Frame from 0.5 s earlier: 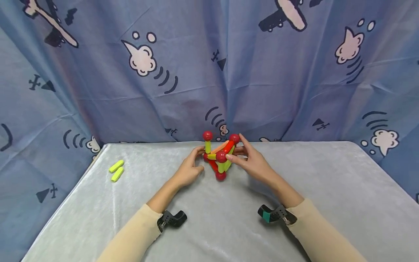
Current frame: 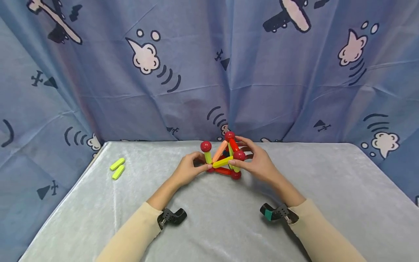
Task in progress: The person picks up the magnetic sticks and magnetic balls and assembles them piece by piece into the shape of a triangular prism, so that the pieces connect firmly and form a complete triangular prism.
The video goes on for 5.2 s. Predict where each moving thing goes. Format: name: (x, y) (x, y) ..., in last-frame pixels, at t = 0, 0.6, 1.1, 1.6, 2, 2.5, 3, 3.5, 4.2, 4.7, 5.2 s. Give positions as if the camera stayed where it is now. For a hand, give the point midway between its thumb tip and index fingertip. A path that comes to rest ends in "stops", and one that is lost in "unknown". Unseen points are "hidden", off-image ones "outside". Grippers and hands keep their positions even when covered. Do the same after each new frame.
lime green magnetic stick: (118, 172) (118, 172) (118, 172) (118, 172) (118, 172) (120, 171) (142, 152) (196, 138) (230, 142) (230, 149) (231, 152)
left hand: (217, 164) (212, 156) (219, 157) (202, 149) (155, 146) (129, 169) (152, 152) (205, 138) (239, 142) (237, 150) (238, 151)

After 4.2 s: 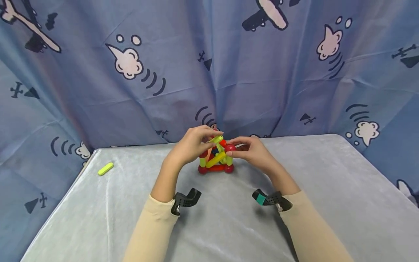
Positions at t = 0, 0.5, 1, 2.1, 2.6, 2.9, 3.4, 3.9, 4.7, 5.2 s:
lime green magnetic stick: (215, 140) (217, 148) (217, 151) (223, 145) (223, 143) (224, 142) (225, 139) stops
lime green magnetic stick: (105, 169) (105, 169) (105, 169) (105, 169) (106, 167) (106, 166) (134, 155) (195, 134) (215, 140) (216, 143)
left hand: (226, 140) (225, 148) (225, 149) (204, 134) (144, 146) (118, 164) (145, 152) (207, 132) (223, 141) (224, 144)
right hand: (233, 149) (232, 149) (232, 149) (229, 144) (223, 154) (226, 153) (230, 150) stops

